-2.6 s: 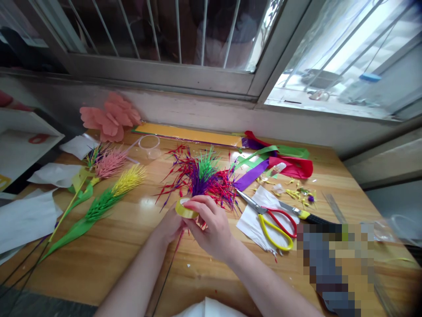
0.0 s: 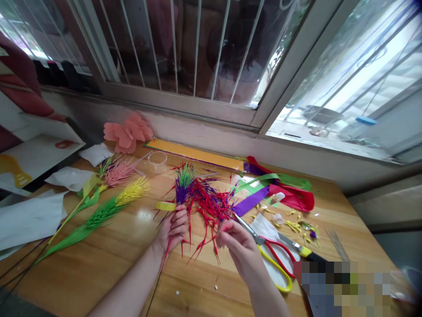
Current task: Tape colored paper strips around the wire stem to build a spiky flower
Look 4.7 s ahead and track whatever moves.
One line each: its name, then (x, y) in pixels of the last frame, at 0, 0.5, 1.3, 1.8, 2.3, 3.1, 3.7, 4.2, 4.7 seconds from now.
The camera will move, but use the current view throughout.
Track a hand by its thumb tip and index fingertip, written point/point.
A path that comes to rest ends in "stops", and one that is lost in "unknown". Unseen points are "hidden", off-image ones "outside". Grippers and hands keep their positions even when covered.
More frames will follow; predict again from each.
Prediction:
green and purple spiky flower on wire stem: (181, 195) (180, 195) (183, 200) (177, 198) (185, 197) (191, 201) stops
yellowish tape roll: (166, 206) (164, 207) (182, 224) (158, 213) (164, 210) (177, 213) (177, 217) (173, 216) (172, 214)
thin twisted purple paper strip: hidden hidden hidden hidden hidden (219, 203) (200, 211) (197, 206) (195, 206)
left hand: (180, 209)/(176, 211) (179, 208)/(176, 209) (183, 215)/(178, 222) (176, 213)/(170, 215) (181, 212)/(181, 213) (187, 214)/(188, 219) (188, 218)/(189, 223) (186, 220)/(189, 221) (187, 218)/(185, 221)
right hand: (222, 234)/(221, 235) (220, 194)/(222, 198) (217, 200)/(218, 198) (225, 205)/(224, 206) (223, 204)/(213, 205) (223, 209)/(224, 204) (201, 216)/(204, 212) (194, 210)/(193, 212) (195, 209)/(194, 210)

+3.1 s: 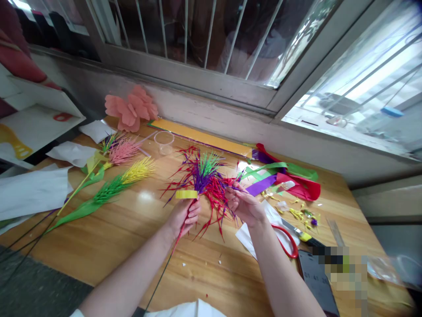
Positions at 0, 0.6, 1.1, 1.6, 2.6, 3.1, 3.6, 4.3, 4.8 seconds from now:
yellowish tape roll: (187, 194) (186, 198) (182, 196) (181, 195) (181, 195) (189, 208) (201, 230) (220, 216) (220, 216)
thin twisted purple paper strip: (229, 187) (213, 193) (208, 188) (206, 188) (205, 189) hidden hidden hidden hidden
right hand: (234, 193)/(234, 189) (214, 198)/(216, 194) (206, 192)/(204, 194) (206, 191)/(204, 192) (205, 193)/(206, 192) (189, 214)/(195, 192) (199, 231)/(196, 217) (210, 211)/(205, 199) (209, 209)/(205, 200)

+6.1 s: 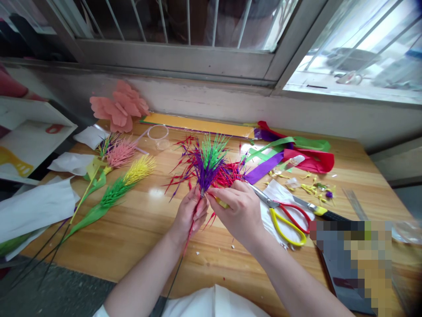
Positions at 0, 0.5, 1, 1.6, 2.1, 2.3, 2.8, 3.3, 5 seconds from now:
yellowish tape roll: (221, 202) (220, 202) (221, 202) (220, 208) (220, 209) (221, 209) (223, 207) (222, 205) (184, 205)
left hand: (201, 190)/(202, 202) (199, 189)/(203, 195) (201, 188)/(202, 195) (202, 189)/(203, 195) (199, 190)/(205, 192) (205, 189)/(206, 194) (208, 188)/(204, 199) (207, 187)/(206, 194) unknown
right hand: (211, 194)/(209, 196) (209, 195)/(208, 194) (207, 196)/(209, 192) (206, 206)/(212, 192) (210, 207)/(214, 197) (211, 208)/(215, 197) (216, 206)/(220, 195) (219, 208)/(220, 198) (175, 216)/(178, 200)

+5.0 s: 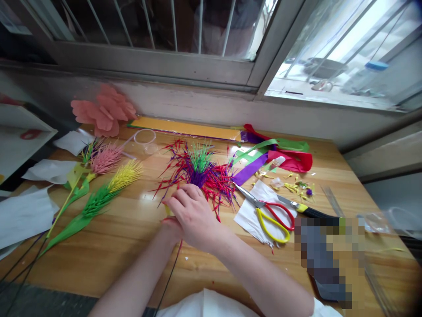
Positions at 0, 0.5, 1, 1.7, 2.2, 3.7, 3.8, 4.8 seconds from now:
yellowish tape roll: (169, 210) (167, 195) (169, 193) (170, 192) (172, 193) (170, 191) (170, 191) (199, 211)
thin twisted purple paper strip: hidden hidden hidden (229, 195) (215, 186) (196, 184) (195, 184) hidden
right hand: (161, 222)/(164, 205) (227, 201)/(223, 202) (226, 199)/(218, 198) (231, 196)/(229, 194) (214, 191)/(217, 188) (195, 191)/(194, 191) (195, 192)/(194, 191) (189, 215)/(188, 203)

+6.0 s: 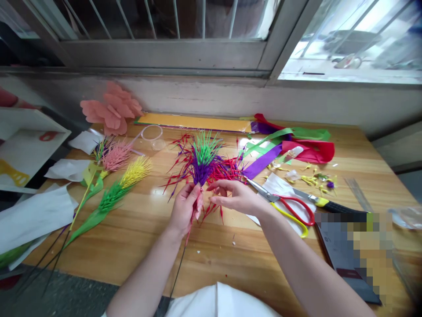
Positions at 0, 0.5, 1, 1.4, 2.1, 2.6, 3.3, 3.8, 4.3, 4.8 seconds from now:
green and purple spiky flower on wire stem: (200, 174) (210, 177) (227, 181) (230, 186) (229, 188) (231, 186) (228, 186) (226, 187) (228, 187) (224, 186)
yellowish tape roll: hidden (225, 201) (236, 213) (243, 222) (243, 225) hidden hidden hidden hidden hidden
left hand: (201, 185)/(200, 192) (210, 188)/(206, 195) (229, 196)/(221, 204) (235, 201)/(224, 207) (234, 204)/(223, 209) (234, 200)/(224, 209) (233, 200)/(223, 207) (228, 199)/(219, 209) (228, 198)/(224, 209) (223, 198)/(219, 205)
right hand: (213, 199)/(207, 192) (223, 207)/(213, 189) (230, 209)/(232, 212) (231, 211)/(231, 211) (238, 211)/(226, 204) (236, 205)/(230, 201) (233, 202)/(228, 201) (233, 205)/(228, 201) (232, 206)/(230, 206) (231, 206)/(227, 205)

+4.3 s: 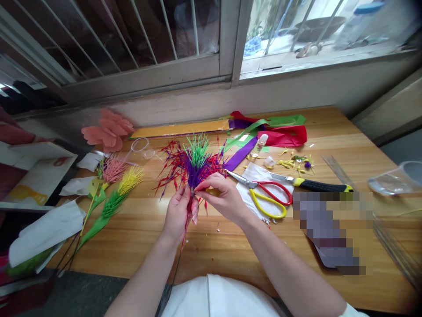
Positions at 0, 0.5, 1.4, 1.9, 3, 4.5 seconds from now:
left hand: (192, 186)/(194, 196) (189, 187)/(190, 193) (190, 186)/(192, 196) (197, 189)/(197, 192) (196, 191)/(191, 190) (189, 191)/(186, 192)

